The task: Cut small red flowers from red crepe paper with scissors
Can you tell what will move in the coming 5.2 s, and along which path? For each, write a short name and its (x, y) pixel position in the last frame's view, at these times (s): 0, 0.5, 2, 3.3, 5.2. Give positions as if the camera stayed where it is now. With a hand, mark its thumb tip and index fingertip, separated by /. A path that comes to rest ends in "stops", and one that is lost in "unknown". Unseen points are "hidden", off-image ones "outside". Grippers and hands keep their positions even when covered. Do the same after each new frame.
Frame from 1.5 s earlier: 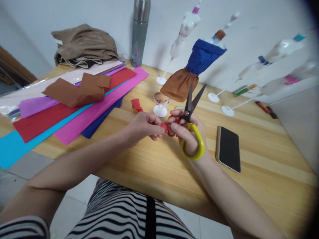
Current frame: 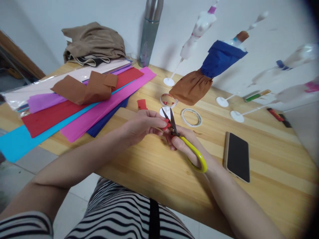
small red crepe paper flower: (167, 123) (167, 125) (166, 126) (161, 129) (169, 134)
left hand: (168, 125)/(164, 125) (167, 126)/(166, 128) (165, 127)/(165, 129) (163, 129)/(163, 131) (169, 138)/(167, 134)
right hand: (173, 138)/(166, 140) (166, 140)/(162, 138) (165, 140)/(164, 139) (161, 145)/(170, 147) unknown

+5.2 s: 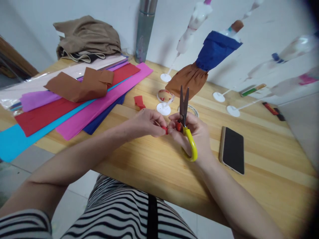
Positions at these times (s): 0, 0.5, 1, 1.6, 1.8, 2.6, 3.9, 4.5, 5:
yellow and red handled scissors: hidden (193, 119) (178, 125) (171, 129) stops
small red crepe paper flower: (165, 129) (168, 122) (162, 116) (160, 114) stops
left hand: (165, 133)/(163, 129) (175, 130)/(169, 129) (165, 122)/(161, 124) (164, 118)/(159, 121) (164, 119)/(160, 123) (164, 118)/(160, 120) (163, 120)/(158, 121) (162, 119)/(159, 120) (162, 117)/(156, 119)

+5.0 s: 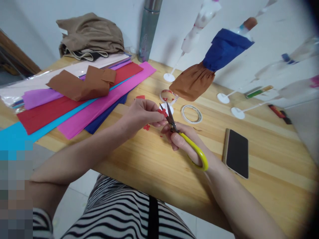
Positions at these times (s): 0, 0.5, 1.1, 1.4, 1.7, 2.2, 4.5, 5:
yellow and red handled scissors: (176, 131) (175, 131) (175, 131) (175, 131) (175, 131) (175, 131) hidden (190, 127)
small red crepe paper flower: (163, 114) (163, 113) (163, 114) (163, 114) (163, 114) (163, 114) (161, 111) (169, 130)
left hand: (166, 118)/(160, 119) (165, 118)/(160, 120) (166, 118)/(158, 120) (166, 118)/(159, 120) (166, 119)/(158, 120) (168, 118)/(159, 120) (163, 115)/(158, 115) (171, 138)/(167, 137)
right hand: (170, 133)/(166, 138) (164, 132)/(166, 137) (163, 133)/(168, 138) (162, 133)/(168, 138) (163, 132)/(169, 140) (165, 132)/(171, 140) unknown

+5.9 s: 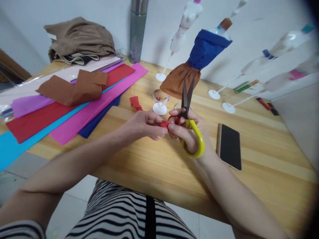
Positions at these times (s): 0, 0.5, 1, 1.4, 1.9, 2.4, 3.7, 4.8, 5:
yellow and red handled scissors: (185, 117) (179, 120) (166, 129) stops
small red crepe paper flower: (165, 124) (161, 120) (157, 115) (156, 113) (157, 113) (156, 112) (156, 112) (157, 116) (157, 116)
left hand: (167, 134)/(165, 129) (161, 122)/(159, 125) (158, 116)/(155, 120) (158, 114)/(154, 119) (157, 115)/(153, 120) (156, 113)/(154, 118) (156, 113)/(152, 117) (158, 115)/(155, 120) (158, 116)/(155, 121)
right hand: (166, 125)/(171, 115) (170, 123)/(165, 120) (162, 132)/(153, 130) (160, 132)/(153, 132) (161, 132)/(153, 131) (159, 133)/(154, 133) (160, 133)/(154, 133) (159, 131)/(156, 133) (158, 131)/(156, 133)

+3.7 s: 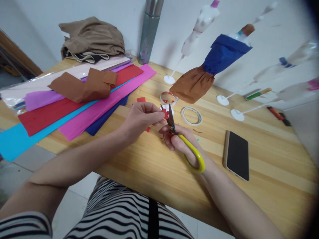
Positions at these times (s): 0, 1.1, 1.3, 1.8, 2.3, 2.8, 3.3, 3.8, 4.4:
yellow and red handled scissors: (174, 133) (174, 131) (174, 131) (173, 131) (174, 131) (175, 132) (177, 133) (180, 134) (182, 137)
small red crepe paper flower: (166, 114) (167, 118) (167, 118) (167, 118) (167, 118) (166, 118) (166, 118) (166, 119) (164, 121)
left hand: (166, 115)/(162, 119) (168, 118)/(164, 122) (168, 119)/(164, 123) (167, 119)/(165, 123) (167, 118)/(163, 122) (167, 118)/(163, 121) (167, 119)/(162, 121) (165, 119)/(162, 121) (161, 122)/(161, 124)
right hand: (170, 136)/(162, 135) (169, 134)/(163, 135) (167, 133)/(163, 136) (167, 134)/(163, 135) (169, 134)/(164, 136) (169, 134)/(167, 140) (171, 134)/(165, 138) (173, 137)/(168, 142) (172, 142)/(171, 145)

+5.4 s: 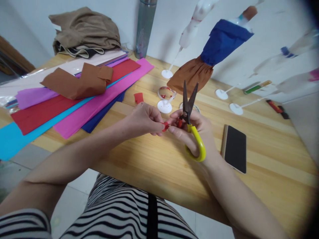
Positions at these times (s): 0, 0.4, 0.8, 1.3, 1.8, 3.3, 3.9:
yellow and red handled scissors: (188, 122) (185, 123) (194, 117) (188, 118) (171, 128) (172, 127) (173, 127)
small red crepe paper flower: (165, 126) (167, 126) (172, 122) (165, 117) (160, 109) (161, 111) (162, 111)
left hand: (163, 129)/(163, 131) (166, 130)/(164, 134) (173, 124)/(170, 125) (166, 118)/(162, 121) (161, 109)/(156, 114) (163, 113)/(158, 117) (162, 113)/(158, 117)
right hand: (163, 127)/(172, 119) (163, 128)/(170, 122) (171, 122)/(179, 115) (181, 121)/(171, 118) (168, 130)/(156, 131) (167, 128)/(157, 130) (168, 127)/(162, 135)

